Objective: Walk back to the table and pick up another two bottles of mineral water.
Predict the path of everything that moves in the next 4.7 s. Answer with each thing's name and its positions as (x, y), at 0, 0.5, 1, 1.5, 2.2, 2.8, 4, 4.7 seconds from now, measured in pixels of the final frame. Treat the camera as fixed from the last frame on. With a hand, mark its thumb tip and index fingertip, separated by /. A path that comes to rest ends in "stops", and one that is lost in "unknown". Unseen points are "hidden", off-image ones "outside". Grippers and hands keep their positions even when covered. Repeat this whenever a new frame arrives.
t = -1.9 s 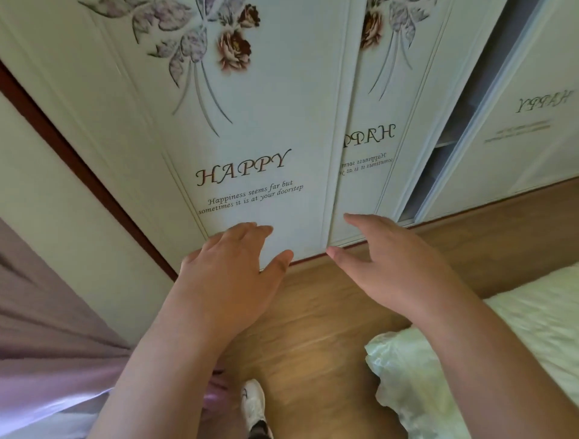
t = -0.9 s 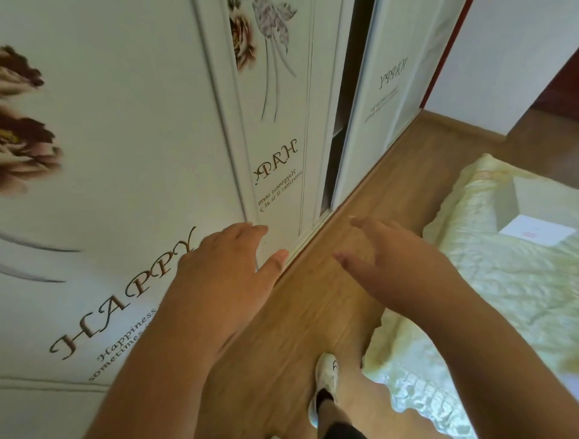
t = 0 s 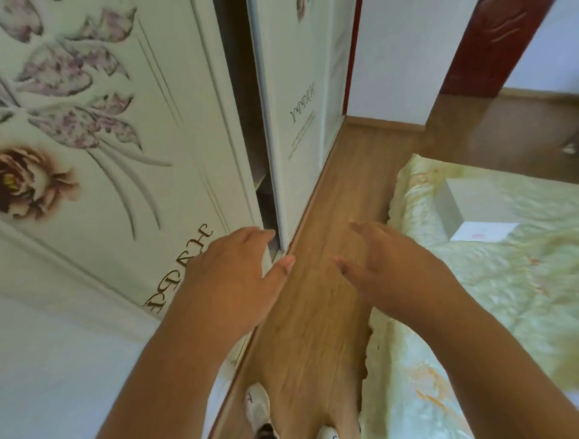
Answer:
left hand: (292, 250)/(274, 221) (330, 154)/(325, 140) (330, 126)/(326, 117) (387, 73)/(376, 65) (429, 63)/(417, 59) (402, 38)/(398, 36) (427, 6)/(419, 6) outside
right hand: (330, 251)/(348, 215) (357, 164)/(387, 143) (358, 133)/(386, 123) (416, 76)/(434, 67) (453, 67)/(468, 62) (419, 40)/(435, 36) (443, 5)/(452, 2) outside

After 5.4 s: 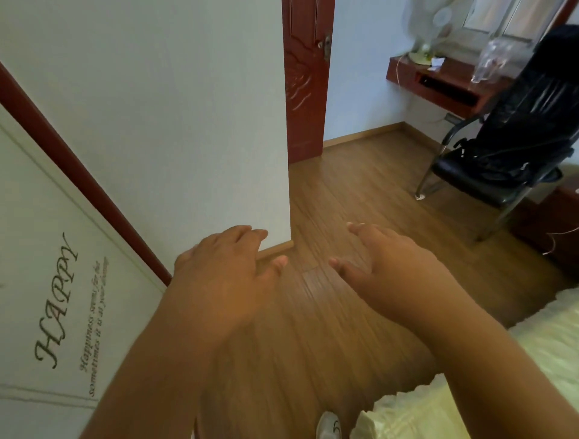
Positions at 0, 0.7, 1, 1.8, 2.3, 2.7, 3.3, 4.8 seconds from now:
left hand: (285, 251)/(265, 219) (341, 166)/(323, 151) (357, 140)/(345, 130) (372, 94)/(367, 92) (406, 65)/(397, 63) (422, 61)/(414, 59) (413, 44)/(411, 43) (427, 26)/(421, 26)
right hand: (328, 255)/(347, 213) (367, 167)/(383, 146) (380, 144)/(399, 130) (388, 105)/(409, 95) (427, 70)/(442, 62) (438, 67)/(452, 60) (427, 48)/(442, 43) (442, 25)/(452, 23)

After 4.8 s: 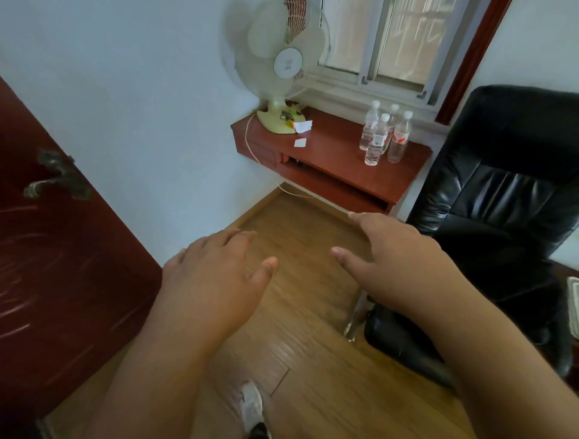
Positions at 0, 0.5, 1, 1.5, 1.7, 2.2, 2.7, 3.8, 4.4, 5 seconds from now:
left hand: (274, 250)/(254, 220) (268, 152)/(262, 135) (258, 123)/(257, 114) (291, 88)/(286, 81) (310, 76)/(305, 71) (341, 68)/(340, 65) (356, 53)/(358, 52) (371, 91)/(372, 85) (374, 120)/(376, 117) (360, 126)/(363, 120)
right hand: (329, 245)/(348, 203) (302, 148)/(326, 126) (284, 121)/(307, 108) (315, 89)/(333, 79) (333, 78)/(349, 71) (363, 74)/(376, 72) (374, 61)/(389, 63) (384, 94)/(402, 89) (374, 126)/(386, 126) (370, 133)/(378, 129)

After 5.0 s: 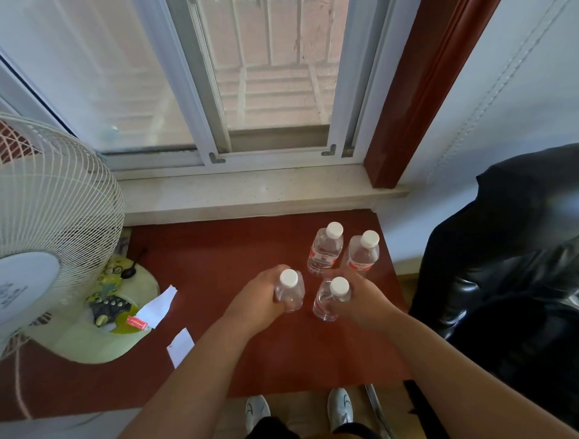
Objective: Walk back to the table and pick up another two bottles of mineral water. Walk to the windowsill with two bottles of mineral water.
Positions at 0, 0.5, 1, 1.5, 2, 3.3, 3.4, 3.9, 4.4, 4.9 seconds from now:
clear water bottle with white cap and red label: (289, 290) (295, 300) (294, 304) (298, 296) (313, 241) (395, 305) (450, 342) outside hidden hidden
clear water bottle with white cap and red label: (331, 299) (330, 300) (331, 300) (346, 303) (398, 261) (510, 404) outside outside hidden hidden
left hand: (296, 301)/(294, 284) (301, 324)/(294, 285) (301, 326)/(296, 291) (313, 316)/(295, 271) (348, 279)/(310, 206) (417, 389)/(417, 258) outside/(489, 305) outside unknown
right hand: (325, 306)/(327, 279) (317, 318)/(330, 280) (321, 319)/(329, 284) (333, 318)/(353, 279) (380, 288)/(414, 227) (464, 430)/(557, 394) outside outside unknown

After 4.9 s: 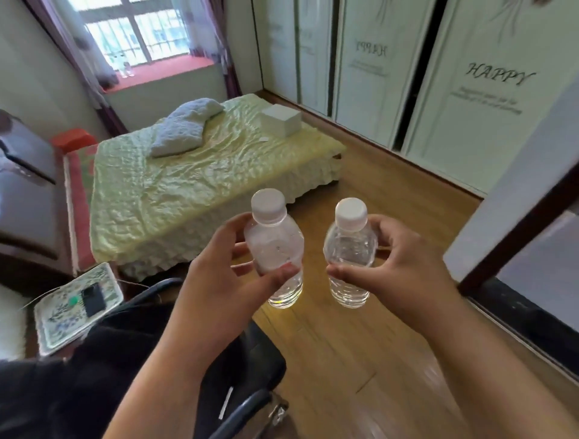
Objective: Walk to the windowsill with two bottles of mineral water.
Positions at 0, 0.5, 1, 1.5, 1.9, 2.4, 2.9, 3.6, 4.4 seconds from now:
clear water bottle with white cap and red label: (276, 250) (314, 275) (369, 272) (431, 242) (447, 227) (391, 159) (345, 116) (372, 91) (386, 70)
clear water bottle with white cap and red label: (350, 253) (397, 314) (467, 321) (528, 272) (536, 246) (449, 177) (387, 126) (410, 94) (415, 72)
left hand: (298, 277)/(263, 216) (328, 309)/(315, 237) (384, 310)/(373, 229) (456, 276)/(425, 200) (471, 253)/(444, 190) (404, 174)/(390, 135) (352, 128)/(346, 99) (382, 98)/(369, 76) (394, 76)/(385, 59)
right hand: (329, 276)/(349, 222) (363, 318)/(416, 277) (428, 322)/(498, 279) (495, 278)/(544, 232) (510, 252)/(546, 212) (429, 180)/(463, 156) (372, 126)/(402, 110) (399, 94)/(417, 82) (405, 72)/(420, 64)

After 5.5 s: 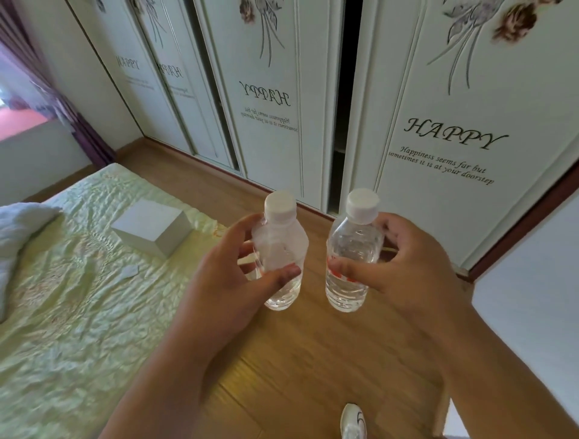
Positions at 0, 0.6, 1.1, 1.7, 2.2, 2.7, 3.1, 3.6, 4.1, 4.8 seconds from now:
clear water bottle with white cap and red label: (280, 252) (332, 158) (309, 112) (262, 95) (258, 68) (251, 68) (231, 56) (198, 60) (176, 49) (159, 43)
clear water bottle with white cap and red label: (353, 252) (381, 154) (346, 109) (297, 93) (285, 62) (273, 62) (251, 51) (219, 53) (195, 45) (174, 37)
left hand: (302, 275)/(270, 215) (351, 174)/(322, 132) (321, 122)/(303, 95) (272, 100)/(255, 83) (272, 69)/(246, 60) (264, 70)/(239, 60) (241, 58)/(221, 48) (209, 61)/(189, 53) (185, 50)/(164, 44) (168, 44)/(149, 39)
right hand: (330, 265)/(356, 221) (367, 166)/(379, 138) (332, 115)/(350, 97) (287, 97)/(299, 80) (280, 67)/(283, 54) (271, 66)/(269, 57) (248, 57)/(250, 45) (216, 57)/(217, 48) (193, 47)/(191, 41) (173, 39)/(170, 33)

